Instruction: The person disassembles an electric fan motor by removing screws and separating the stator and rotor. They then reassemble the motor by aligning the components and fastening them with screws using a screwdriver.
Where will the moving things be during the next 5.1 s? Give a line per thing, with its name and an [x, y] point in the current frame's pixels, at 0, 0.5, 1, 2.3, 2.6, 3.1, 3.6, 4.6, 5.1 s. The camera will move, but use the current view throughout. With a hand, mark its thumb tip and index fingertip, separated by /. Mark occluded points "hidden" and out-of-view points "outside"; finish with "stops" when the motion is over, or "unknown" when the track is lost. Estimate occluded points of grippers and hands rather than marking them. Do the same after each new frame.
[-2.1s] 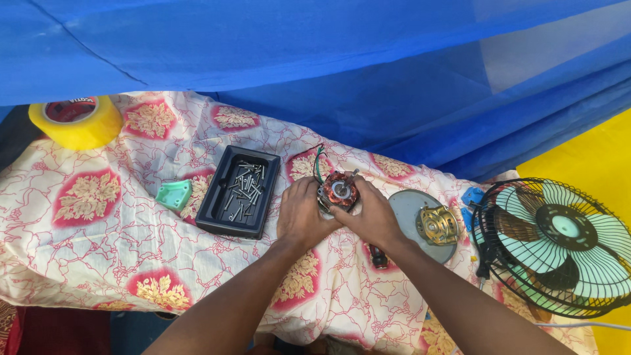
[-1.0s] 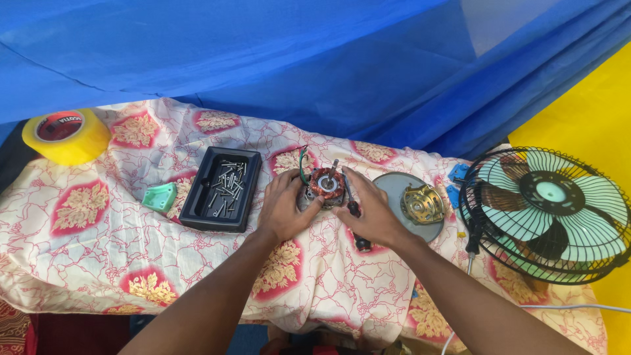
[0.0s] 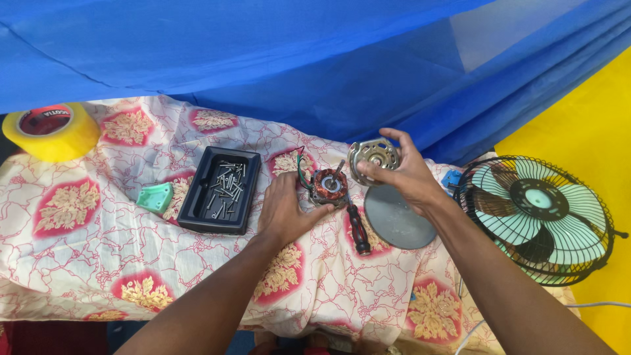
fan motor body with copper windings and wires: [328, 187] [326, 188] [325, 188] [324, 188] [326, 186] [325, 184] [328, 189] [335, 185] [351, 186]
perforated metal motor end cover: [374, 160] [352, 165] [334, 159] [331, 181] [333, 181] [330, 179] [335, 181] [337, 178] [355, 199]
left hand: [331, 209]/[297, 178] [330, 210]/[292, 169] [330, 210]/[294, 170] [326, 214]/[298, 168] [326, 213]/[299, 168] [324, 211]/[302, 172] [314, 201]/[300, 169] [355, 198]/[312, 172] [359, 222]/[346, 168]
right hand: [364, 167]/[382, 136] [344, 183]/[350, 146] [335, 179]/[330, 133] [332, 202]/[333, 160] [337, 205]/[329, 162] [319, 200]/[334, 160] [338, 191]/[342, 166] [353, 185]/[353, 172] [372, 201]/[363, 166]

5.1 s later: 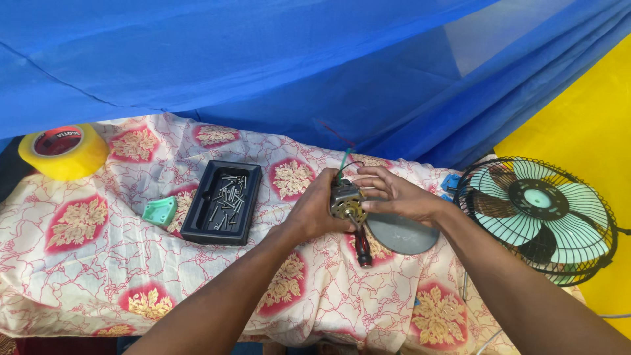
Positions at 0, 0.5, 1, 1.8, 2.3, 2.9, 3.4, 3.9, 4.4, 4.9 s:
fan motor body with copper windings and wires: [344, 195] [344, 193] [348, 197] [335, 189] [336, 190] [331, 195] stops
perforated metal motor end cover: [348, 208] [345, 206] [347, 210] [335, 203] [336, 204] [332, 209] stops
long silver screw: hidden hidden hidden hidden hidden hidden hidden hidden [290, 158] [336, 162]
left hand: [353, 230]/[339, 178] [353, 223]/[336, 158] [344, 227]/[335, 181] [337, 219]/[317, 164] [349, 218]/[318, 162] [256, 183]/[253, 178] [226, 187]/[216, 183] [232, 184]/[222, 177] [288, 159]/[288, 139] [333, 157]/[336, 151]
right hand: [365, 209]/[357, 175] [360, 217]/[350, 177] [364, 225]/[363, 182] [372, 201]/[372, 177] [410, 190]/[408, 180] [296, 159]/[294, 154] [294, 166]/[292, 161] [304, 160]/[303, 155] [304, 168]/[308, 155] [340, 161]/[336, 168]

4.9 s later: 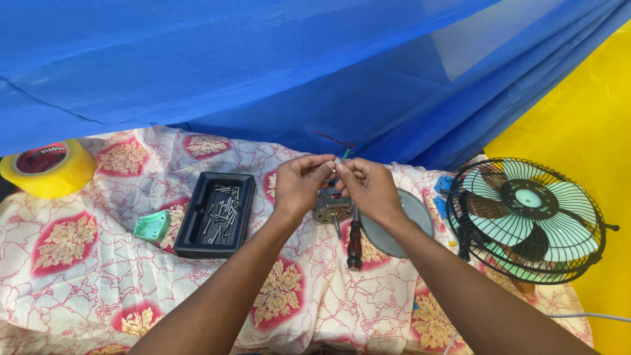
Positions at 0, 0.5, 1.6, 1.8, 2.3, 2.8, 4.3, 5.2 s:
fan motor body with copper windings and wires: [332, 200] [332, 200] [332, 200] [332, 195] [331, 191] [333, 194] [335, 193] [326, 189]
perforated metal motor end cover: [333, 213] [333, 213] [333, 213] [332, 207] [327, 203] [323, 200] [327, 198] [314, 195]
long silver screw: [334, 169] [354, 169] [359, 197] [360, 201] [349, 175] [353, 188] [351, 203] [357, 204]
left hand: [332, 164]/[334, 158] [349, 170]/[348, 167] [292, 193]/[303, 198] [342, 207]/[307, 192] [342, 217]/[318, 171] [347, 215]/[308, 170] [349, 215]/[315, 172] [346, 188]/[357, 205]
right hand: [338, 169]/[335, 175] [360, 159]/[359, 165] [374, 198]/[371, 190] [368, 187]/[364, 181] [352, 176]/[346, 172] [361, 179]/[359, 180] [353, 205]/[354, 195] [343, 221]/[340, 212]

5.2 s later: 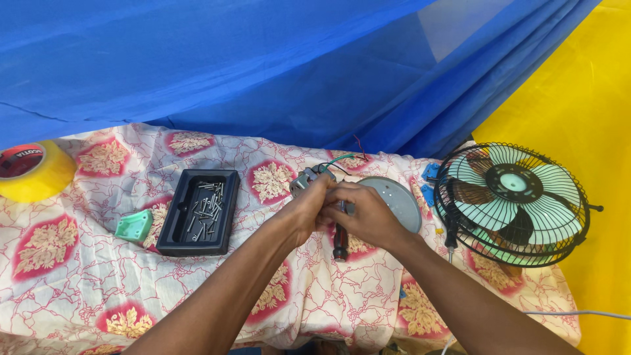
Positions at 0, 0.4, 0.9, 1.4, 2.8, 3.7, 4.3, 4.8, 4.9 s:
fan motor body with copper windings and wires: [312, 180] [329, 182] [326, 189] stops
perforated metal motor end cover: [301, 187] [311, 194] [323, 202] [327, 193] stops
long silver screw: [342, 194] [345, 194] [349, 197] [340, 188] [339, 187] [332, 181] [337, 184] hidden hidden
left hand: [330, 179]/[342, 195] [335, 189]/[330, 176] [317, 204]/[340, 169] [330, 203]/[333, 171] [333, 197]/[320, 167] stops
right hand: [327, 212]/[323, 202] [347, 203]/[345, 198] [350, 198]/[350, 193] [343, 188]/[344, 187] [341, 187]/[338, 189] [341, 196]/[335, 182] [341, 187]/[338, 188] stops

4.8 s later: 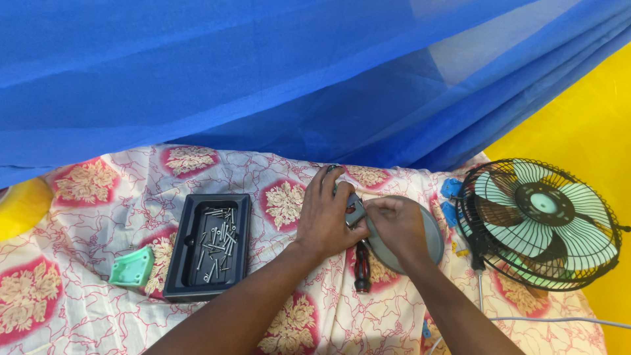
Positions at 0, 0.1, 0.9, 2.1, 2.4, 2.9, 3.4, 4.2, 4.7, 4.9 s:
right hand: [368, 207]/[363, 206] [370, 209]/[364, 207] [370, 206]/[366, 204] [372, 213]/[369, 197] [375, 217]/[373, 197] [376, 218]/[371, 199] [373, 214]/[368, 198] [378, 215]/[372, 195] stops

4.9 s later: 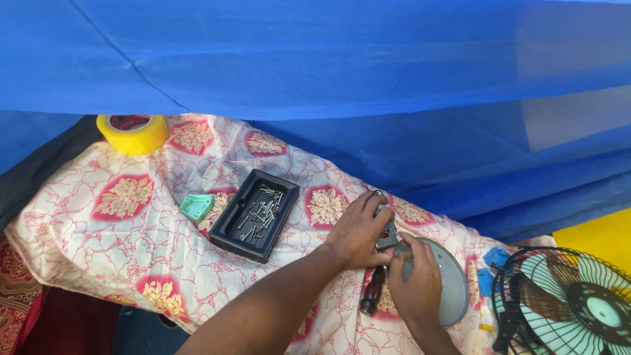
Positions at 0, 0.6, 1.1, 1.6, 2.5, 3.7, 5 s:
right hand: [399, 256]/[403, 234] [398, 255]/[403, 235] [398, 253]/[400, 235] [398, 252]/[402, 229] [400, 252]/[401, 229] [399, 251]/[400, 228] [400, 242]/[402, 225]

